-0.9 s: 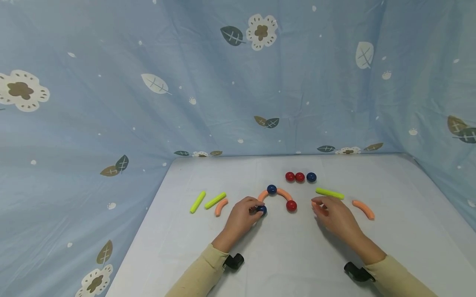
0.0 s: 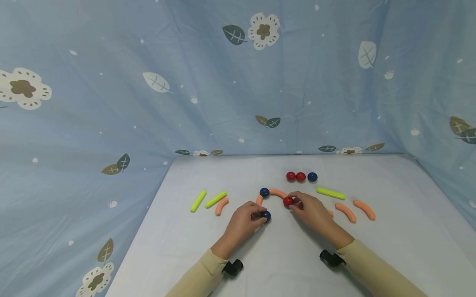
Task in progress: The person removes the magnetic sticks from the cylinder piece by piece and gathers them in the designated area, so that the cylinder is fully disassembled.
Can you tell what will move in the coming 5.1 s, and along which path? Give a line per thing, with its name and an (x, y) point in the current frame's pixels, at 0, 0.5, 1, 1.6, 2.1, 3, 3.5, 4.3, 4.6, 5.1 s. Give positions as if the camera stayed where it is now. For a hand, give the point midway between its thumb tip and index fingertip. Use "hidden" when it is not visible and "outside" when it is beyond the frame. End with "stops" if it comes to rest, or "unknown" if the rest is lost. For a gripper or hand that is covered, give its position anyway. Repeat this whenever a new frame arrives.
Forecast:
blue magnetic ball: (266, 216) (273, 221) (273, 221) (273, 221) (275, 223) (289, 189) (281, 178) stops
orange curved magnetic stick: (259, 201) (259, 209) (258, 216) (258, 216) (259, 217) (259, 217) (259, 218) (260, 218) (260, 218) (264, 220)
blue magnetic ball: (264, 192) (255, 202) (255, 202) (255, 203) (256, 203) stops
orange curved magnetic stick: (277, 193) (267, 195) stops
red magnetic ball: (289, 201) (280, 198) stops
left hand: (266, 218) (271, 225) (260, 210) stops
right hand: (289, 204) (280, 199) (283, 202) (273, 223) (274, 226) (288, 191) (280, 179) (279, 179) (282, 183) (280, 197)

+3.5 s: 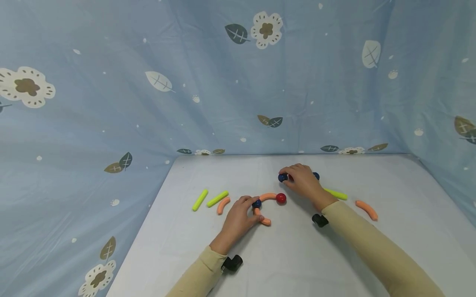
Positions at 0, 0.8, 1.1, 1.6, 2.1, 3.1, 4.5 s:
orange curved magnetic stick: (261, 218) (261, 218) (261, 218) (266, 220) (270, 224) (277, 224) (306, 212)
blue magnetic ball: (257, 204) (257, 204) (256, 205) (257, 207) (261, 213) stops
right hand: (282, 179) (281, 179) (283, 182) (282, 196) (274, 218) (277, 226) (303, 212)

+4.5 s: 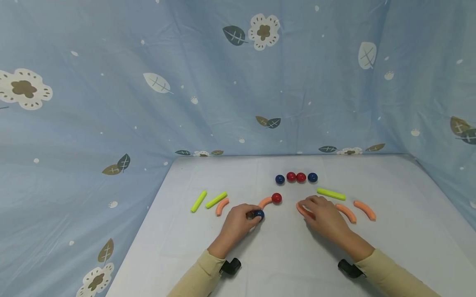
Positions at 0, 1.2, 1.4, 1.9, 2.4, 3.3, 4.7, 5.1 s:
red magnetic ball: (277, 198) (270, 201) (271, 201) (274, 199) (276, 188) (269, 185) stops
right hand: (301, 212) (269, 204) (268, 204) (272, 201) (274, 190) (267, 187) (273, 205) (269, 211)

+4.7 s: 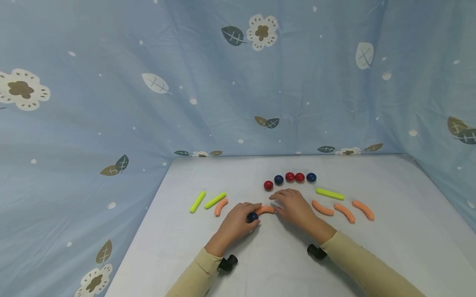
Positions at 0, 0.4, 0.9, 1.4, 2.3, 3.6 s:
blue magnetic ball: (252, 217) (253, 216) (253, 215) (254, 215) (254, 215) (235, 182)
orange curved magnetic stick: (266, 210) (266, 211) (265, 212) (274, 211) (287, 215) (287, 214)
left hand: (259, 215) (258, 215) (255, 218) (256, 218) (256, 218) (236, 183)
right hand: (271, 206) (268, 211) (266, 214) (275, 214) (290, 219) (283, 227)

